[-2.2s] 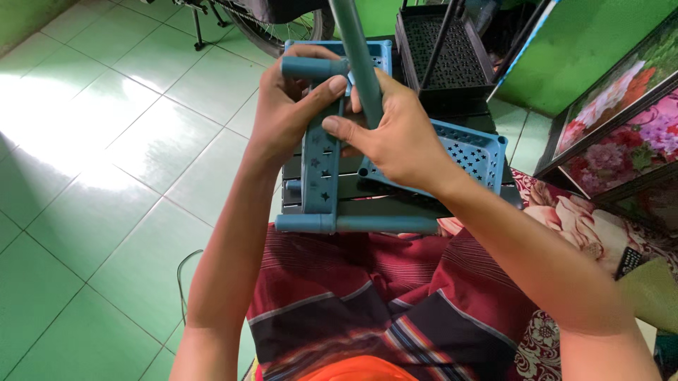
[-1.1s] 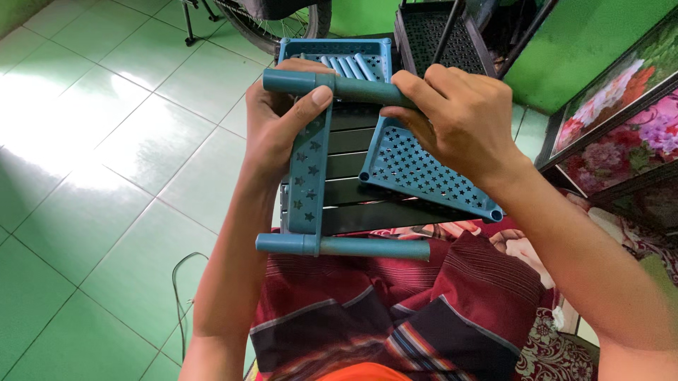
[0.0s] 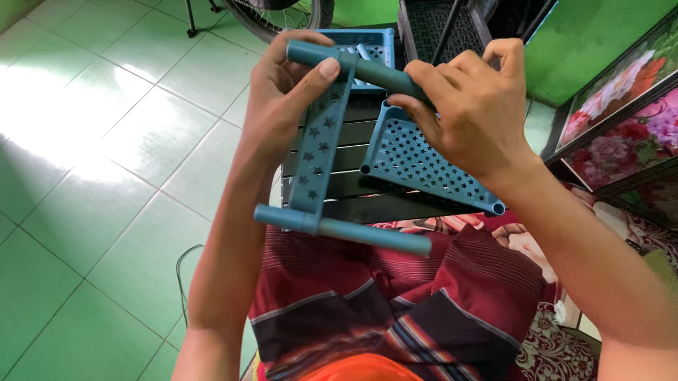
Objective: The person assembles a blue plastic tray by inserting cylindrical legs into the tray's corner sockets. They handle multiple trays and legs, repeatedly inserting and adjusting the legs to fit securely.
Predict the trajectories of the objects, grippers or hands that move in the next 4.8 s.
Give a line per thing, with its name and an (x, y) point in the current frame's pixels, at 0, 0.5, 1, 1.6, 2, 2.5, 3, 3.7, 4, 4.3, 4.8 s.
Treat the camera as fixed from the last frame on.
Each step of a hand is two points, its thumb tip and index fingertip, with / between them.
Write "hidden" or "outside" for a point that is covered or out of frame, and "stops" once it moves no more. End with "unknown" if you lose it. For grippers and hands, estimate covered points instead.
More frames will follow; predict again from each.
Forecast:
blue plastic tray with star holes: (319, 146) (321, 160) (325, 162) (326, 162) (328, 161) (330, 161) (329, 164) (326, 164) (325, 166) (325, 165) (255, 107)
blue cylindrical leg: (397, 81) (392, 99) (399, 101) (395, 99) (397, 99) (397, 100) (395, 99) (392, 100) (391, 102) (391, 103) (119, 30)
left hand: (330, 69)/(327, 50) (349, 86)/(320, 62) (353, 91)/(325, 66) (351, 96)/(324, 73) (346, 94)/(323, 70) (354, 97)/(324, 77) (347, 96)/(321, 74) (340, 96)/(317, 74) (339, 101)/(314, 83) (336, 102)/(312, 81) (121, 86)/(160, 59)
right hand: (392, 102)/(415, 78) (381, 115)/(402, 89) (385, 117)/(401, 87) (378, 117)/(412, 101) (381, 116)/(410, 88) (379, 118)/(418, 103) (372, 109)/(407, 93) (376, 119)/(411, 96) (376, 120)/(414, 101) (371, 122)/(407, 96) (422, 92)/(417, 89)

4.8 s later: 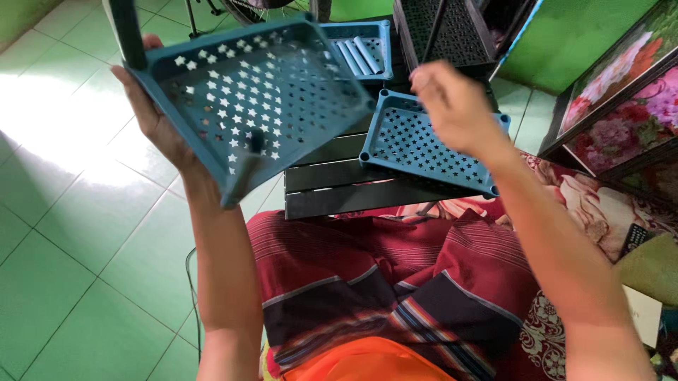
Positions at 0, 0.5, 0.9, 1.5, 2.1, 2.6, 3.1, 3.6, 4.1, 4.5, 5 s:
blue plastic tray with star holes: (254, 101) (345, 134) (364, 120) (240, 86) (207, 86) (219, 82) (244, 70) (283, 80) (310, 86) (335, 112) (349, 112)
blue cylindrical leg: (125, 30) (246, 59) (283, 52) (131, 92) (94, 121) (104, 106) (128, 92) (159, 81) (183, 64) (224, 61) (267, 37)
blue cylindrical leg: hidden (306, 62) (306, 62) (306, 62) (306, 62) (315, 58) (395, 85) (423, 108) (445, 110) (453, 104) (455, 106)
left hand: (128, 83)/(164, 56) (246, 96)/(273, 101) (284, 131)/(298, 124) (206, 133)/(224, 113) (196, 140)/(204, 117) (202, 133)/(213, 112) (219, 127)/(241, 105) (253, 134)/(253, 110) (250, 134)/(273, 114) (264, 140)/(286, 128) (261, 150)/(293, 131)
right hand: (415, 81)/(411, 79) (430, 125)/(409, 141) (442, 126)/(422, 137) (399, 104)/(393, 108) (300, 78)/(313, 66) (323, 70)/(333, 54) (423, 104)/(409, 102) (419, 145)/(412, 129) (434, 127)/(426, 127) (435, 123)/(433, 130) (432, 127)/(441, 138)

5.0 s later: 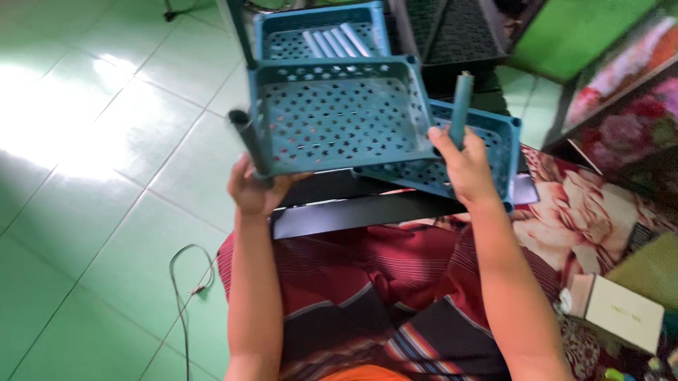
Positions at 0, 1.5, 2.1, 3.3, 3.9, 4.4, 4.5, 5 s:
blue plastic tray with star holes: (339, 116) (293, 77) (297, 72) (285, 43) (271, 47) (304, 65) (314, 64) (293, 62)
blue cylindrical leg: (461, 111) (421, 133) (422, 140) (412, 159) (381, 140) (368, 147) (366, 146) (351, 143)
left hand: (240, 161)/(276, 138) (379, 159)/(343, 130) (379, 162)/(341, 129) (356, 128)/(313, 87) (349, 123)/(314, 86) (344, 125)/(309, 84) (345, 129)/(318, 97) (328, 117)/(300, 89)
right hand: (434, 133)/(444, 145) (398, 154)/(404, 162) (397, 160)/(407, 169) (429, 166)/(424, 175) (385, 157)/(385, 130) (378, 161)/(371, 135) (374, 160)/(368, 134) (353, 159)/(351, 137)

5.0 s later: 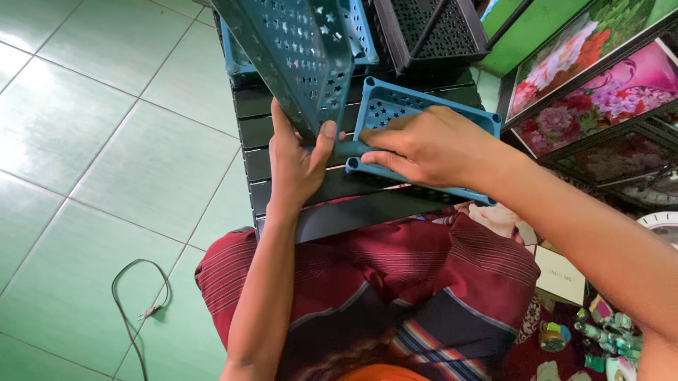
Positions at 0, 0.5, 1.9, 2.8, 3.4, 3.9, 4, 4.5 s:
blue plastic tray with star holes: (291, 58) (251, 65) (297, 196) (292, 194) (293, 193) (297, 195) (298, 202) (294, 200)
blue cylindrical leg: hidden hidden (353, 202) (346, 177) (347, 171) (351, 171) (350, 173) (339, 170)
blue cylindrical leg: (362, 149) (350, 153) (374, 102) (363, 123) (360, 122) (360, 124) (361, 129) (353, 132)
left hand: (331, 121)/(297, 89) (284, 192)/(232, 83) (293, 69)/(295, 84) (298, 99)/(291, 113) (293, 100)/(289, 109) (251, 88)/(271, 124) (255, 96)/(271, 129) (258, 100)/(264, 135)
right hand: (367, 167)/(362, 143) (366, 165)/(366, 132) (362, 126)/(382, 79) (357, 147)/(380, 101) (356, 147)/(381, 100) (347, 144)/(377, 105) (350, 147)/(379, 109) (345, 159)/(373, 129)

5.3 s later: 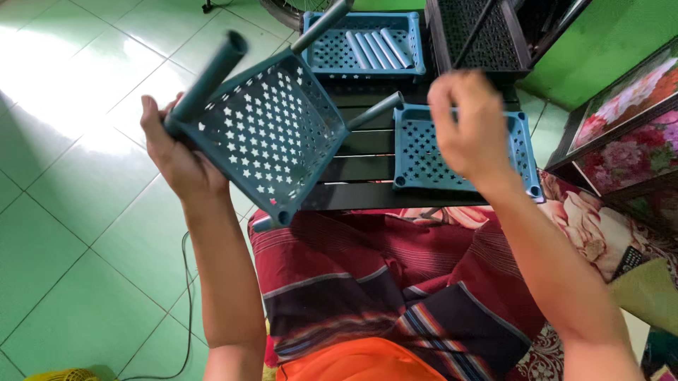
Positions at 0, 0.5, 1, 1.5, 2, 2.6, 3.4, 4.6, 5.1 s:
blue plastic tray with star holes: (263, 132) (284, 130) (360, 121) (321, 75) (258, 71) (263, 74) (301, 78) (280, 53) (273, 64)
blue cylindrical leg: (375, 111) (410, 74) (450, 28) hidden hidden hidden outside outside (364, 24)
blue cylindrical leg: (209, 81) (155, 110) (278, 169) (243, 143) (226, 155) (231, 166) (240, 156) (208, 8) (211, 12)
blue cylindrical leg: (356, 50) (356, 50) (356, 50) (356, 50) (356, 50) (341, 39) (384, 59) (352, 95) (339, 139)
left hand: (138, 106)/(173, 107) (177, 140)/(193, 129) (239, 135)/(273, 115) (280, 112)/(294, 86) (241, 117)/(230, 88) (242, 120)/(231, 89) (251, 125)/(274, 101) (314, 126)/(267, 87) (310, 130)/(251, 78)
right hand: (435, 92)/(437, 98) (383, 142)/(367, 151) (414, 102)/(395, 111) (449, 82)/(422, 92) (377, 73)/(380, 74) (357, 70)/(367, 68) (371, 121)/(388, 117) (342, 129)/(339, 135) (378, 158)/(379, 130)

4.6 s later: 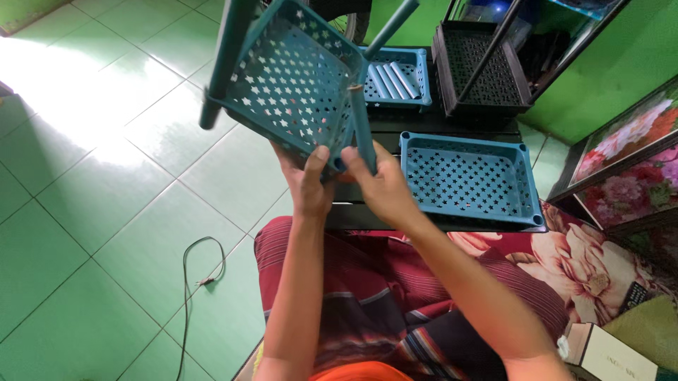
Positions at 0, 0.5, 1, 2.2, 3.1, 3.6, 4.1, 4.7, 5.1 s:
blue plastic tray with star holes: (295, 85) (288, 96) (288, 110) (302, 118) (290, 116) (295, 121) (273, 113) (297, 115) (295, 112)
blue cylindrical leg: (391, 29) (373, 63) (363, 68) (368, 117) (348, 128) (363, 130) (338, 99) (360, 94) (354, 98)
blue cylindrical leg: (232, 44) (236, 50) (257, 58) (295, 53) hidden hidden hidden hidden hidden
blue cylindrical leg: (361, 129) (339, 175) (296, 179) (308, 219) (315, 211) (314, 213) (306, 201) (326, 200) (313, 196)
left hand: (323, 152)/(280, 114) (320, 157)/(267, 107) (321, 169)/(253, 115) (327, 173)/(264, 109) (322, 171)/(256, 106) (321, 178)/(245, 110) (311, 163)/(254, 107) (327, 172)/(272, 116) (325, 164)/(270, 107)
right hand: (349, 155)/(346, 161) (383, 185)/(385, 159) (374, 190)/(361, 163) (361, 207)/(379, 178) (355, 196)/(388, 175) (352, 208)/(388, 181) (362, 188)/(379, 155) (356, 200)/(391, 172) (351, 189)/(377, 165)

